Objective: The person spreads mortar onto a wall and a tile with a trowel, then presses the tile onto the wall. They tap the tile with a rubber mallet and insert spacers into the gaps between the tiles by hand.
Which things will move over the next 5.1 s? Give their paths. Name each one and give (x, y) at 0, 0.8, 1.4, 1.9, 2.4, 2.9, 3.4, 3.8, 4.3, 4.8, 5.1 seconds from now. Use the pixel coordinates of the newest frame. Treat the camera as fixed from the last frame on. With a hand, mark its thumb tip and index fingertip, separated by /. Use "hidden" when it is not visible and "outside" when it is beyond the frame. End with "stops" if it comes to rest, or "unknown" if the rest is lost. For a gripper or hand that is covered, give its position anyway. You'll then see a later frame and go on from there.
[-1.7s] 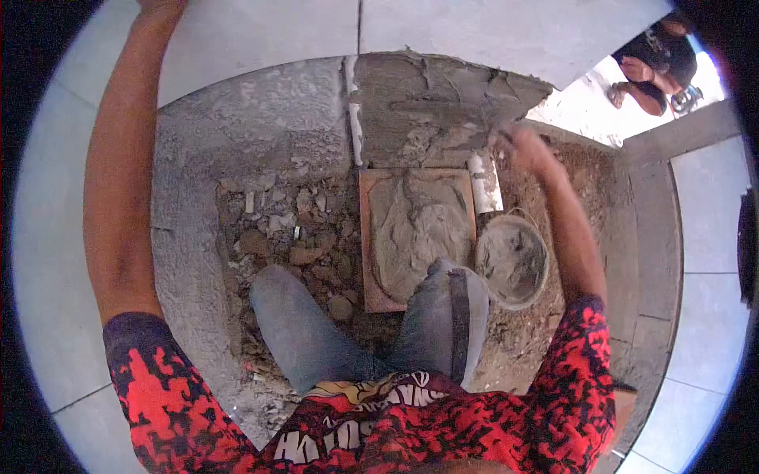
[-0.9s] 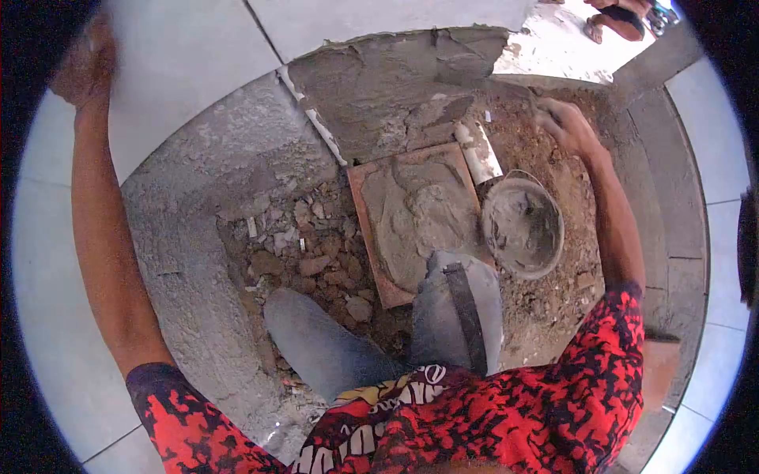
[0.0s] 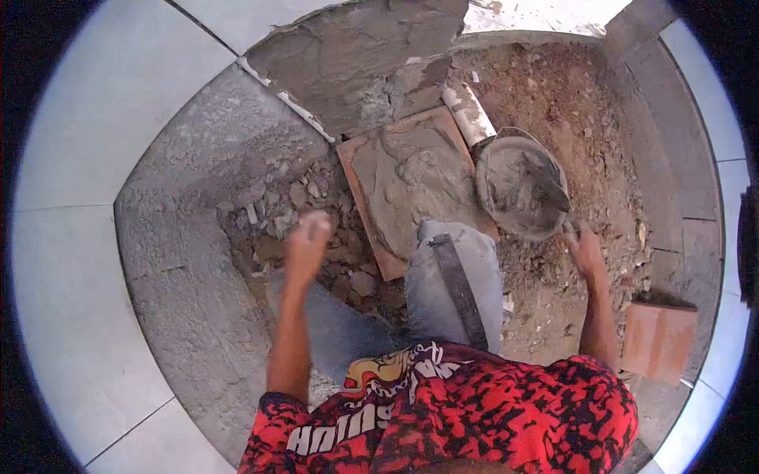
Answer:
mortar trowel: (554, 204) (586, 207) (559, 205) (528, 203) (528, 203) (528, 203) (528, 203) (528, 203) (528, 203) hidden hidden
left hand: (325, 224)/(322, 214) (371, 239)/(370, 237) (383, 276)/(377, 280) (238, 327)/(244, 324) (266, 313)/(272, 308) (283, 331)/(281, 342) unknown
right hand: (567, 236)/(575, 223) (599, 246)/(609, 237) (578, 244)/(582, 227) outside outside (606, 468)/(612, 460) unknown

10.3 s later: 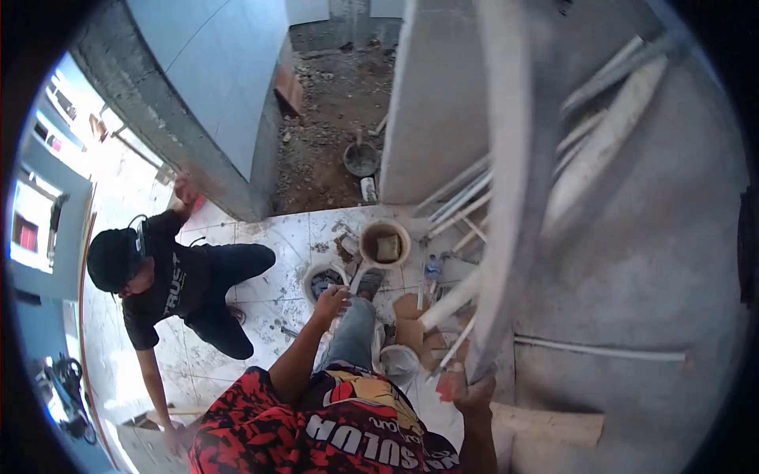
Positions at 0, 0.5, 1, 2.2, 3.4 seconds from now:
long metal straightedge: (504, 267) (392, 141) (366, 90) (349, 48) outside
left hand: (343, 288)/(348, 288) (301, 245)/(304, 251) (269, 220)/(273, 226) (308, 53)/(310, 61) outside
right hand: (459, 364)/(467, 353) (407, 190)/(423, 180) (385, 130)/(401, 118) (354, 67)/(368, 67) (392, 0)/(399, 4)

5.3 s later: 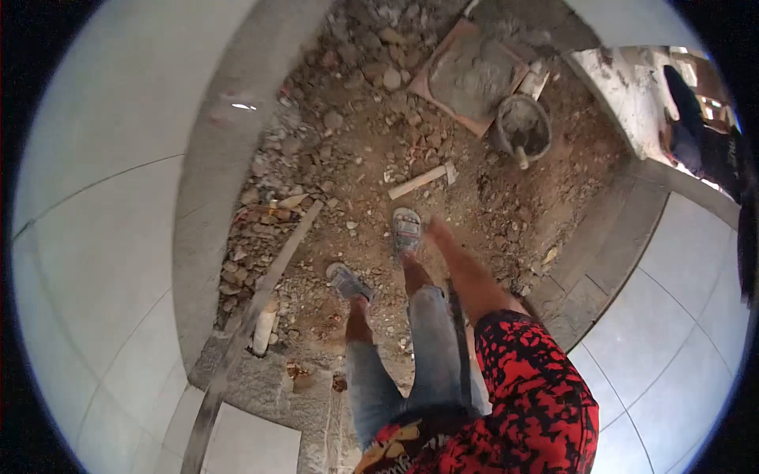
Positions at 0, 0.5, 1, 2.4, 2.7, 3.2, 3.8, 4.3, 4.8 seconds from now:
wooden-handled hammer: (423, 180) (358, 281) outside outside (236, 454) outside hidden hidden hidden

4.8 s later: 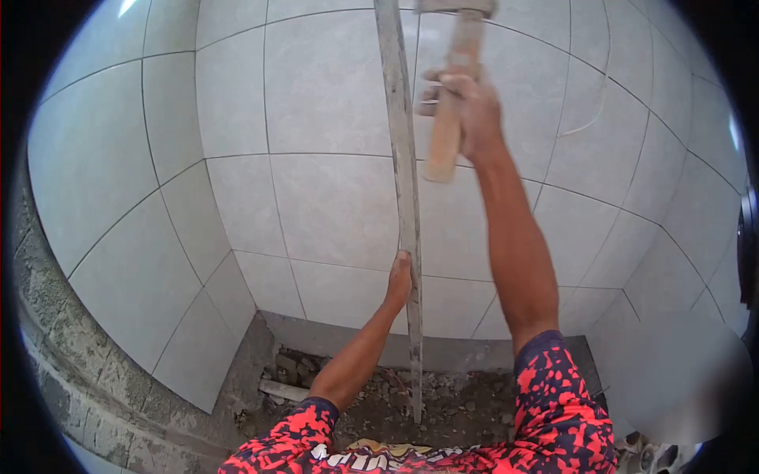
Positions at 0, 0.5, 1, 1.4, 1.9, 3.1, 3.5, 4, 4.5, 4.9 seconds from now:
wooden-handled hammer: (457, 77) (517, 117) (516, 84) (524, 47) (514, 72) (475, 284) (528, 171) (527, 185) (443, 367) (438, 377)
long metal straightedge: (408, 213) (457, 216) (465, 210) (463, 216) (464, 212) (442, 259) (455, 228) (451, 243) (442, 281) (439, 286)
left hand: (403, 252)/(414, 258) (437, 237)/(452, 257) (446, 235)/(457, 255) (444, 235)/(455, 254) (442, 235)/(454, 256) (476, 172)/(465, 157) (438, 185)/(459, 199) (440, 203)/(465, 218) (466, 256)/(456, 245) (465, 256)/(452, 248)
right hand: (450, 73)/(443, 68) (536, 136)/(540, 124) (533, 106)/(534, 96) (535, 71)/(536, 63) (526, 76)/(527, 70) (482, 289)/(485, 283) (512, 177)/(516, 178) (515, 200)/(517, 200) (455, 371)/(451, 359) (445, 382)/(443, 370)

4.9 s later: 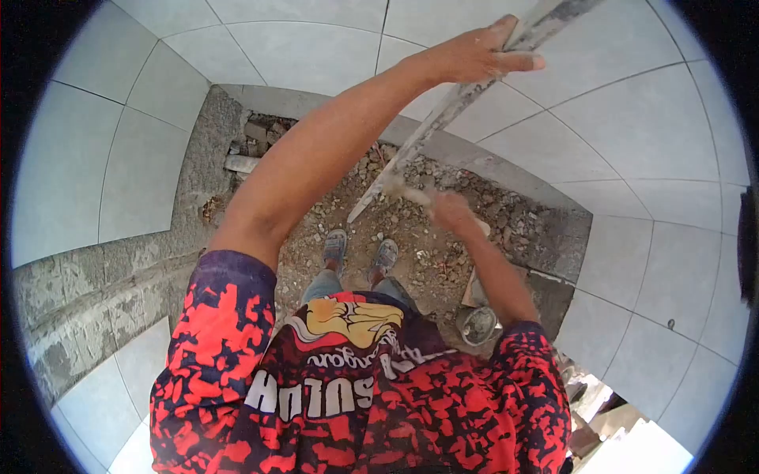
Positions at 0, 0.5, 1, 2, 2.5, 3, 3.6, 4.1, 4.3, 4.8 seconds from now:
wooden-handled hammer: (422, 199) (415, 220) (420, 238) (398, 250) (406, 252) (379, 246) (424, 272) (411, 309) stops
long metal straightedge: (468, 92) (442, 124) (417, 166) (395, 192) (396, 193) (386, 196) (405, 181) (478, 215) (525, 271) (616, 341)
left hand: (544, 72)/(515, 39) (475, 136)/(464, 101) (421, 176)/(409, 159) (404, 163)/(402, 160) (403, 158)/(398, 161) (395, 171)/(391, 163) (426, 186)/(424, 165) (437, 222)/(435, 200) (436, 262)/(442, 241) (540, 343)/(547, 327)
right hand: (430, 212)/(432, 191) (415, 226)/(416, 205) (409, 242)/(413, 229) (380, 243)/(382, 231) (385, 246)/(387, 235) (369, 238)/(371, 229) (408, 260)/(416, 256) (468, 244)/(469, 237) (495, 259)/(506, 251) (624, 389)/(632, 366)

